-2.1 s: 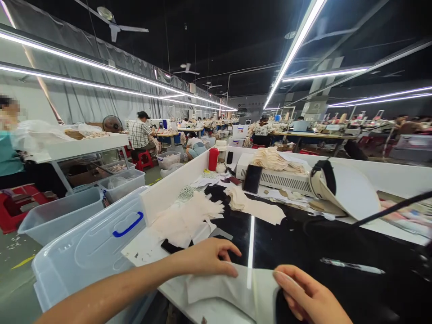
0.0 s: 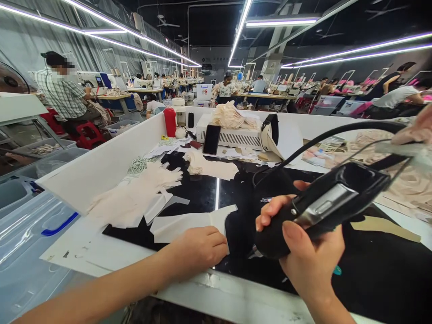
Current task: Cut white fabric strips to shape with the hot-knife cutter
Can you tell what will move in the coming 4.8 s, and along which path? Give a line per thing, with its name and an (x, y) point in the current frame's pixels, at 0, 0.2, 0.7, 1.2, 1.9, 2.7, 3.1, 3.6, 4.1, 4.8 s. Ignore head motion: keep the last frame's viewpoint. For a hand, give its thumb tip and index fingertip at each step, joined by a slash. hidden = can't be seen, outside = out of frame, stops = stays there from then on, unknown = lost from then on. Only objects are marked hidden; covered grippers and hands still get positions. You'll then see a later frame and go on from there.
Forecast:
black corded hot-knife cutter: (323, 205) (309, 215) (295, 207) (295, 206) (294, 208) (294, 209) (293, 209) (292, 209) (291, 209) (292, 204)
left hand: (223, 250)/(221, 259) (227, 251)/(224, 255) (226, 251)/(227, 255) (227, 252)/(227, 254) (226, 245)/(228, 249) (224, 260)/(228, 251) (224, 258)/(225, 251) (223, 260)/(226, 250) (223, 258)/(225, 252) (220, 256)/(225, 252)
right hand: (280, 216)/(297, 186) (267, 224)/(283, 194) (260, 215)/(278, 190) (260, 215)/(279, 191) (259, 215)/(280, 192) (261, 215)/(280, 194) (261, 215)/(280, 194) (260, 216)/(280, 195) (261, 216)/(281, 195) (260, 209)/(279, 191)

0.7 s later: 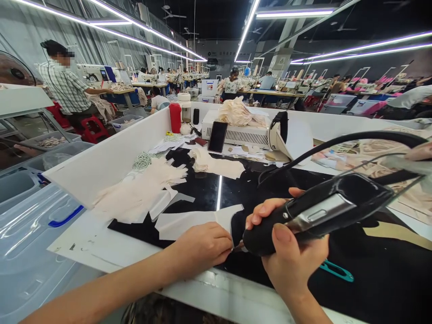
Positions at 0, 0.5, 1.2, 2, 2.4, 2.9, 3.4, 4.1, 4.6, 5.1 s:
black corded hot-knife cutter: (319, 212) (318, 210) (317, 213) (316, 214) (314, 214) (314, 213) (313, 213) (314, 208) stops
left hand: (231, 250)/(231, 253) (231, 251)/(231, 252) (230, 244)/(232, 248) (228, 259)/(232, 249) (229, 257)/(229, 250) (228, 259)/(230, 249) (227, 257)/(230, 251) stops

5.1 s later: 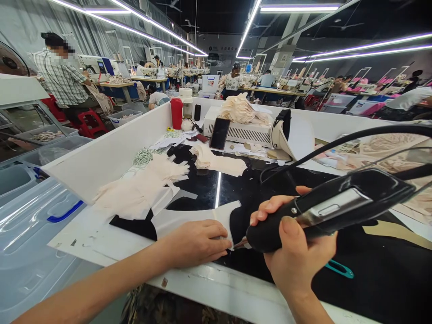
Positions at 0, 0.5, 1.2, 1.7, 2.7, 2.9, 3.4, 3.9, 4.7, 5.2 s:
white fabric piece with strap ends: (203, 219) (204, 219) (178, 231) stops
black corded hot-knife cutter: (328, 207) (325, 214) (330, 189) (320, 189) (315, 189) (318, 189) (318, 196) (335, 202) (309, 193) (322, 193)
left hand: (227, 252)/(231, 248) (224, 253)/(231, 245) (239, 251)/(243, 243) (238, 242)/(239, 235) (237, 241)/(240, 235) (238, 241)/(240, 236) (235, 242)/(238, 237) (229, 240)/(236, 241) stops
right hand: (277, 209)/(298, 191) (273, 216)/(296, 197) (290, 187)/(308, 183) (280, 187)/(300, 187) (277, 188)/(295, 188) (280, 189)/(297, 189) (278, 195)/(296, 193) (287, 202)/(314, 189) (273, 192)/(297, 180) (282, 191)/(306, 179)

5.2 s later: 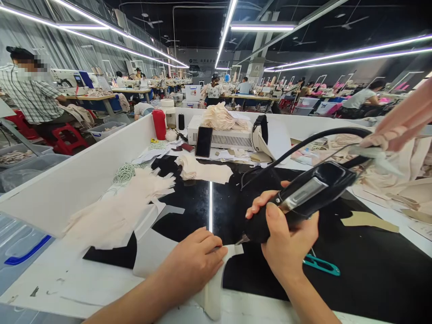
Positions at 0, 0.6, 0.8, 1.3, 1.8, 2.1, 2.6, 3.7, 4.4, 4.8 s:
white fabric piece with strap ends: (165, 249) (165, 250) (166, 249) (166, 249) (176, 249) (176, 248) (179, 251) (183, 255) stops
black corded hot-knife cutter: (300, 198) (302, 206) (300, 207) (309, 207) (328, 225) (332, 230) (331, 235) (295, 208) (302, 218) (309, 229)
left hand: (223, 255)/(230, 253) (223, 254)/(231, 252) (223, 254)/(230, 252) (221, 255)/(228, 253) (203, 260)/(222, 253) (203, 259)/(219, 261) (209, 264)/(222, 256) (238, 298)/(231, 261) (231, 294)/(225, 266) (231, 308)/(223, 270)
right hand: (264, 199)/(284, 185) (264, 211)/(281, 193) (263, 210)/(280, 194) (270, 209)/(288, 194) (276, 225)/(302, 208) (277, 229)/(303, 214) (271, 233)/(298, 225) (256, 209)/(276, 194) (252, 220)/(280, 204) (257, 229)/(284, 212)

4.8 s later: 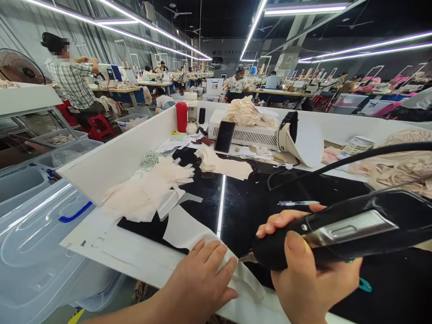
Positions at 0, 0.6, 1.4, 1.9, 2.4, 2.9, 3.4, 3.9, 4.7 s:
black corded hot-knife cutter: (344, 229) (332, 229) (338, 220) (349, 233) (365, 248) (360, 247) (356, 243) (354, 245) (350, 244)
left hand: (240, 294)/(234, 260) (244, 305)/(238, 263) (253, 320)/(242, 272) (210, 253)/(223, 251) (213, 244)/(219, 241) (214, 246)/(217, 244) (239, 279)/(241, 283) (235, 272)/(239, 268) (228, 272)/(237, 266)
right hand: (282, 223)/(314, 210) (285, 219)/(314, 205) (276, 215)/(308, 201) (301, 220)/(326, 198) (310, 240)/(330, 217) (300, 239)/(320, 216) (301, 240)/(322, 216) (301, 239)/(318, 216) (301, 236)/(323, 214)

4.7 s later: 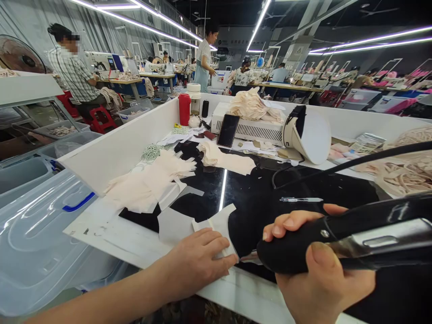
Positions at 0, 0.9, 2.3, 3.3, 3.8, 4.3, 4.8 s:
white fabric piece with strap ends: (202, 229) (202, 231) (208, 234) (209, 237) (216, 261) (212, 259) (210, 263)
black corded hot-knife cutter: (358, 240) (341, 217) (338, 228) (320, 203) (329, 211) (331, 212) (331, 214)
left hand: (227, 263)/(236, 258) (231, 268)/(238, 260) (229, 264)/(232, 256) (229, 269)/(233, 257) (233, 250)/(235, 243) (219, 243)/(227, 239) (218, 256)/(226, 245)
right hand: (306, 231)/(329, 210) (290, 209)/(316, 194) (286, 219)/(311, 201) (275, 198)/(302, 185) (280, 207)/(305, 192) (276, 210)/(301, 194) (277, 209)/(302, 194)

